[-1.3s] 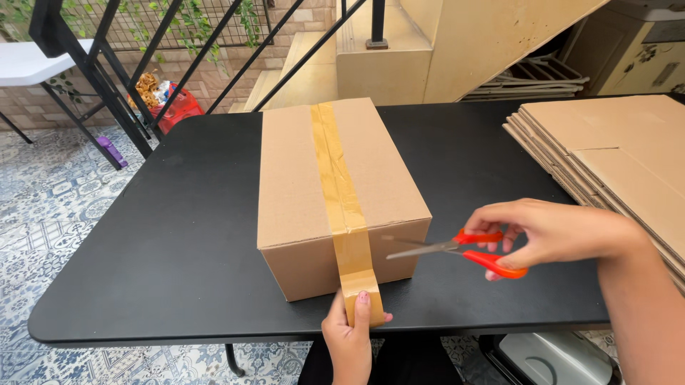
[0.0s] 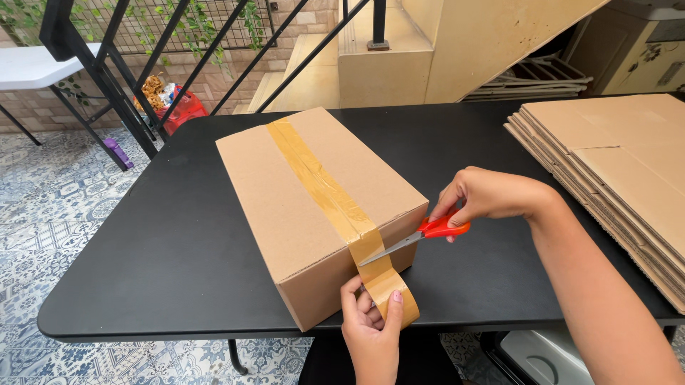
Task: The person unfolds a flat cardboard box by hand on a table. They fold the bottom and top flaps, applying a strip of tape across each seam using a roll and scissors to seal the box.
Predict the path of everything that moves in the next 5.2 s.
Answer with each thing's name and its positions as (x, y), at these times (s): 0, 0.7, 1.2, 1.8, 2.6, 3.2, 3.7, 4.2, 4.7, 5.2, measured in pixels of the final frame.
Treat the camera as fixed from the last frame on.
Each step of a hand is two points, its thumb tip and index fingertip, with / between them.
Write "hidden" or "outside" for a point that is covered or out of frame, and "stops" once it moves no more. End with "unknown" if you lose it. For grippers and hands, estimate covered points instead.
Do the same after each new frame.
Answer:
brown packing tape roll: (393, 301) (435, 298) (485, 247) (504, 226) (501, 245) stops
orange-handled scissors: (422, 234) (458, 238) (538, 230) (541, 227) (545, 234) stops
left hand: (398, 293)/(373, 276) (459, 308)/(442, 282) (495, 274)/(505, 256) (515, 252)/(529, 224) (357, 272)/(354, 260) (352, 260)/(355, 260) (350, 256)/(357, 264) (348, 265)/(355, 270) (350, 247)/(336, 223) (382, 301)/(376, 256)
right hand: (456, 228)/(428, 232) (486, 242)/(466, 241) (551, 242)/(553, 236) (547, 242)/(558, 238) (378, 259)/(365, 258) (360, 250)/(368, 249) (362, 240)/(387, 244) (355, 245)/(346, 226) (352, 251)/(345, 224) (414, 222)/(396, 208)

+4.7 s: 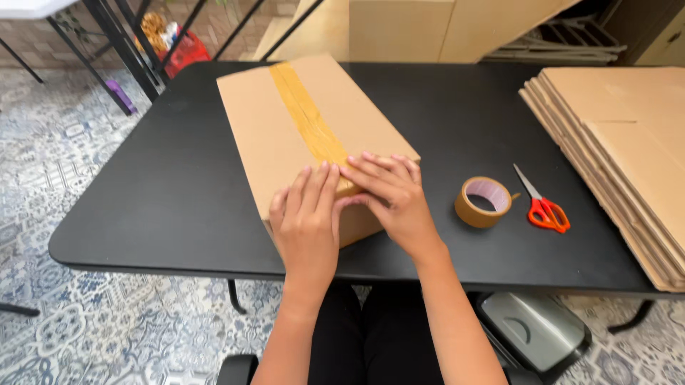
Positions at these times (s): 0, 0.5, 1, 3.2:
taped cardboard box: (316, 150) (324, 157) (358, 182) (635, 272)
left hand: (346, 194)/(334, 170) (371, 245)/(369, 201) (260, 144)/(261, 109) (345, 153)/(364, 148)
right hand: (348, 199)/(343, 172) (414, 175)/(396, 159) (458, 141)/(451, 143) unknown

